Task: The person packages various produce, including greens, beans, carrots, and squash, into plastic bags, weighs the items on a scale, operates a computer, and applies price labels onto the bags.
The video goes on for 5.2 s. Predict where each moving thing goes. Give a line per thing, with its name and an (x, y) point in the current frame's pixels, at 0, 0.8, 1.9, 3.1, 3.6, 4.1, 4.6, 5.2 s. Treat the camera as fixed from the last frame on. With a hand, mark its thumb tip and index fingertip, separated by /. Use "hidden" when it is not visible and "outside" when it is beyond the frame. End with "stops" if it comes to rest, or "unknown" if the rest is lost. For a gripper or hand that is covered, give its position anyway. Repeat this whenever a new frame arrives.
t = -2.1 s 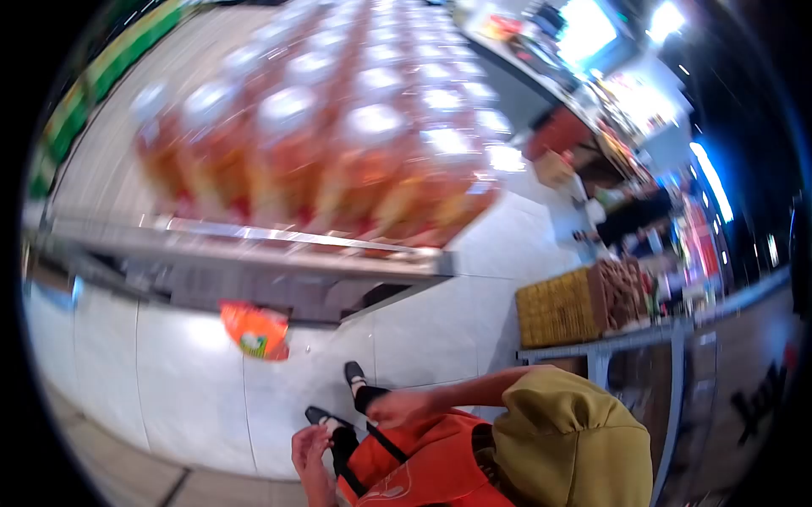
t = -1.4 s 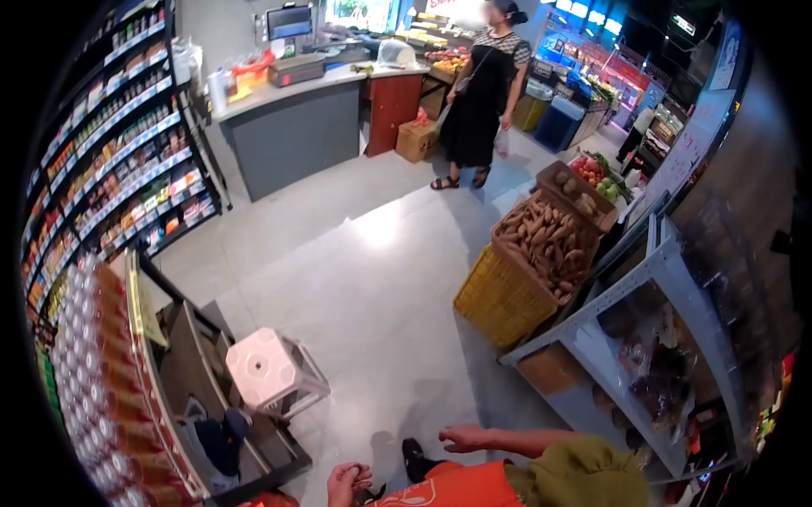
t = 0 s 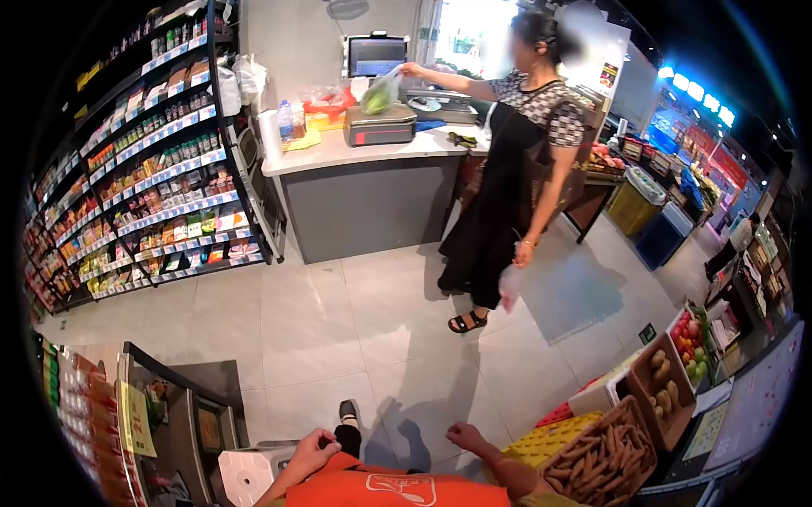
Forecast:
left hand: (337, 446)/(332, 441) (329, 222)/(325, 223) (343, 136)/(340, 136) (349, 142)/(346, 139) stops
right hand: (445, 434)/(449, 431) (400, 275)/(405, 277) (443, 87)/(442, 89) (418, 94)/(418, 85) (418, 94)/(417, 87) (419, 95)/(417, 89) (419, 95)/(416, 89) (425, 96)/(423, 91)

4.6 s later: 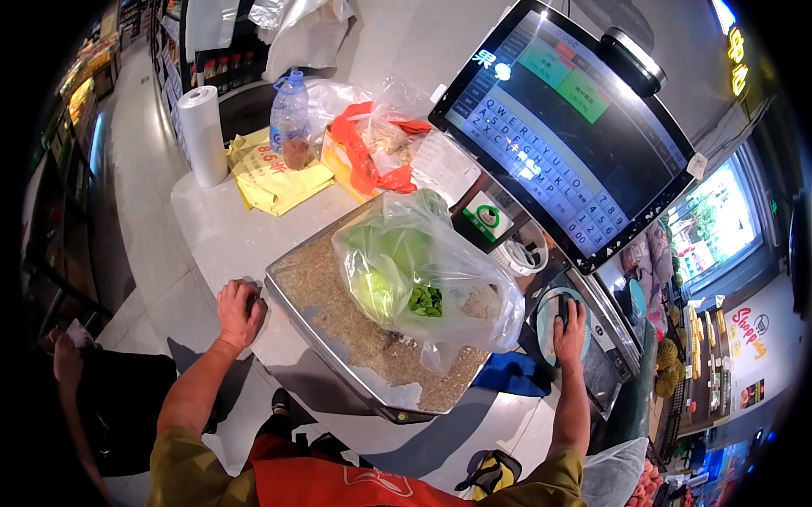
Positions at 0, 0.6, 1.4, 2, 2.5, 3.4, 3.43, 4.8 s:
clear bag of leafy greens: (416, 270) (416, 270) (416, 270) (415, 284) (402, 308) (407, 337) (407, 337) (385, 450)
small white price label: hidden hidden (395, 421) (403, 439) (412, 448) (434, 305) (434, 307) hidden
left hand: (256, 305)/(253, 293) (259, 302)/(256, 292) (397, 355)/(420, 249) (437, 402)/(448, 390) (418, 427)/(428, 424) (415, 467)/(411, 453) (414, 468)/(411, 455) outside/(453, 468)
right hand: (560, 319)/(572, 300) (558, 349)/(568, 333) (402, 430)/(413, 429) (398, 428)/(403, 431) (407, 455)/(412, 455) (448, 313)/(451, 320) (446, 316)/(450, 323) (420, 446)/(384, 405)

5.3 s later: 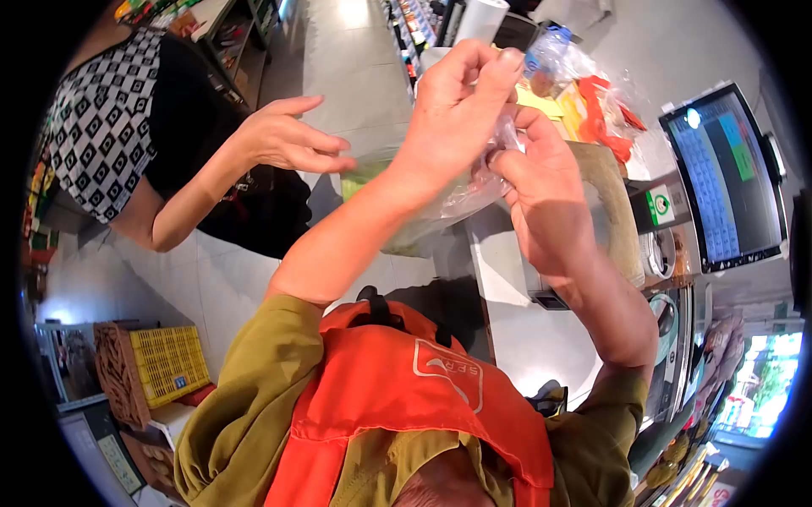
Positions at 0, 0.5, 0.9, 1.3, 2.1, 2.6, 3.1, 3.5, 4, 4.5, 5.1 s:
clear bag of leafy greens: (425, 203) (361, 225) (303, 185) (324, 103) hidden hidden hidden hidden hidden hidden hidden
clear plastic bag with carrot: hidden hidden hidden hidden hidden outside outside outside outside (481, 499) (567, 434)
wrapped orange food tray: hidden hidden hidden hidden hidden hidden outside outside outside (462, 466) (570, 409)
left hand: (520, 64)/(515, 79) (337, 178)/(335, 164) (276, 177)/(275, 168) (294, 126)/(296, 106) (437, 334)/(435, 331) (407, 408)/(410, 403) (445, 477)/(443, 468) (502, 464)/(496, 459) (498, 434)/(483, 435) (534, 467)/(518, 472) (604, 401)/(599, 397)
right hand: (495, 156)/(490, 118) (348, 166)/(339, 135) (302, 153)/(294, 128) (365, 186)/(357, 167) (437, 392)/(444, 388) (344, 467)/(350, 466) outside outside (400, 459)/(407, 450) outside (581, 417)/(583, 413)

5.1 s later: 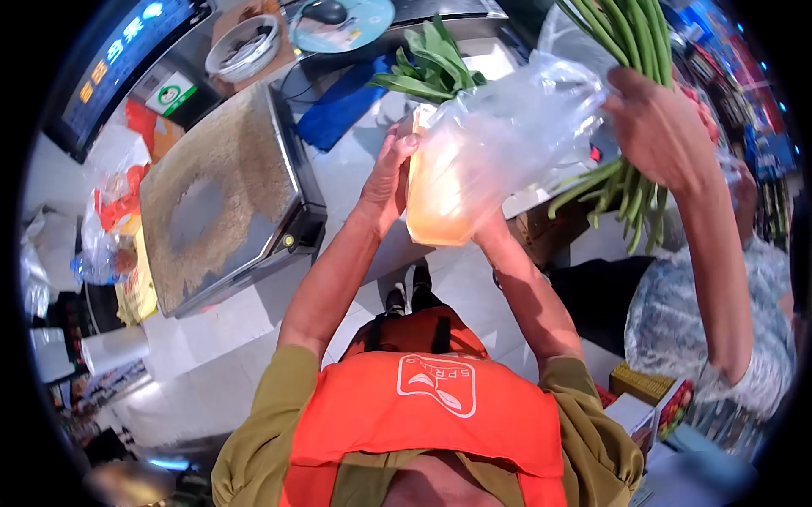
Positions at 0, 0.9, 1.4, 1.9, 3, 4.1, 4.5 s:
clear plastic bag with carrot: (488, 152) (404, 173) (370, 179) (357, 181) (409, 188) (433, 151) (428, 154)
wrapped orange food tray: (439, 184) (394, 165) (403, 167) (409, 144) (395, 193) (395, 178) (419, 133)
left hand: (417, 137)/(422, 122) (366, 137)/(374, 131) (369, 162)/(376, 158) (371, 176)/(378, 166) (446, 53)/(429, 64) (378, 231)/(397, 248) (422, 240)/(352, 172)
right hand: (454, 154)/(452, 138) (422, 136)/(420, 124) (459, 211)/(457, 194) (412, 198)/(416, 159) (399, 157)/(386, 151) (395, 154)/(377, 149) (433, 76)/(431, 87)

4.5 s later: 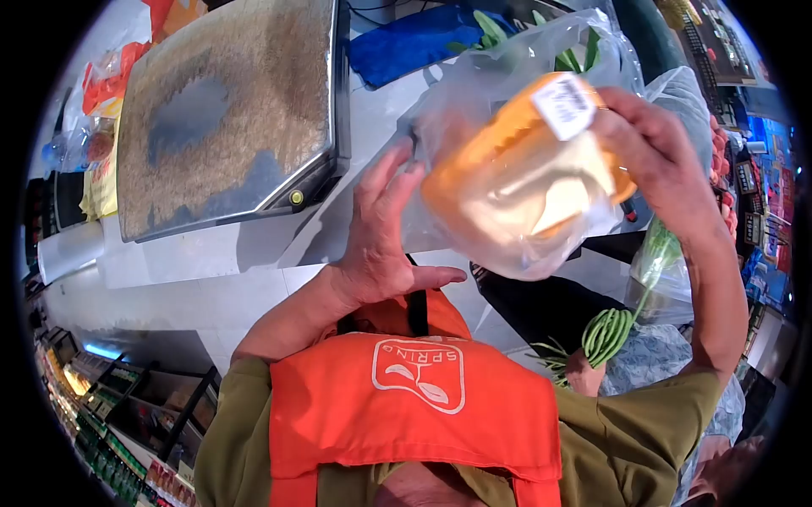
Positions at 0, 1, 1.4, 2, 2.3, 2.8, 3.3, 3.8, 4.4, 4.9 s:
clear plastic bag with carrot: (507, 171) (521, 259) (132, 249) (60, 156) (79, 125) (77, 171) (80, 180) stops
wrapped orange food tray: (530, 162) (628, 100) (464, 150) (466, 162) (468, 165) (460, 172) stops
left hand: (459, 269)/(419, 164) (382, 240)/(413, 165) unknown
right hand: (597, 117)/(573, 116) (686, 141)/(663, 127) (535, 161)/(517, 160) (506, 197)/(498, 190) (531, 207)/(534, 196) (506, 200)/(512, 180) (483, 168)/(479, 152) outside outside outside

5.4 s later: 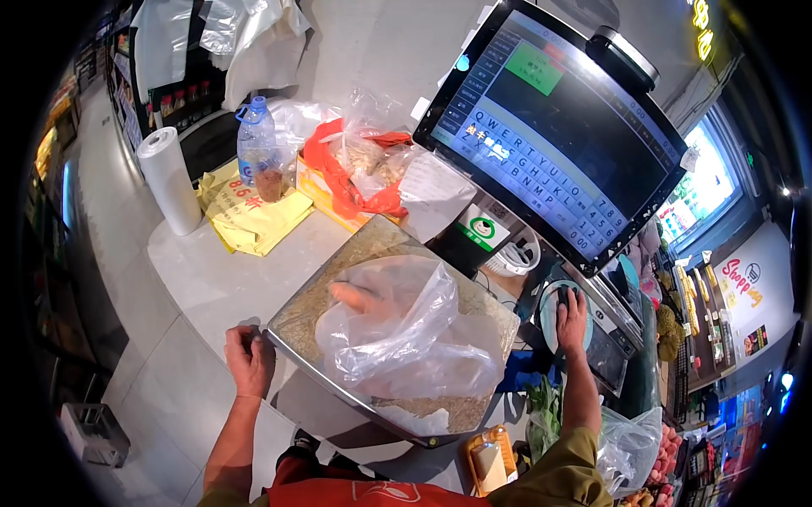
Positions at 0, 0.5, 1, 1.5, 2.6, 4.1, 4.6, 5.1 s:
black computer mouse: (566, 300) (565, 299) (565, 300) (565, 324) (565, 324) (565, 324) (565, 324) hidden
clear plastic bag with carrot: (406, 330) (406, 330) (406, 330) (406, 330) (415, 343) (371, 431) (404, 448) (388, 430)
small white price label: hidden hidden hidden hidden (430, 446) (404, 338) (441, 387) hidden
left hand: (256, 337)/(253, 334) (258, 339)/(253, 334) (257, 340)/(253, 336) (257, 338)/(250, 332) (363, 380)/(373, 320) (326, 455)/(341, 446) (331, 437)/(336, 397) (342, 271)/(353, 238)
right hand: (564, 306)/(571, 290) (564, 305)/(570, 290) (563, 306)/(570, 291) (562, 347)/(563, 335) (435, 450)/(441, 450) (416, 341)/(431, 342) (440, 336)/(452, 334) (480, 486)/(523, 454)

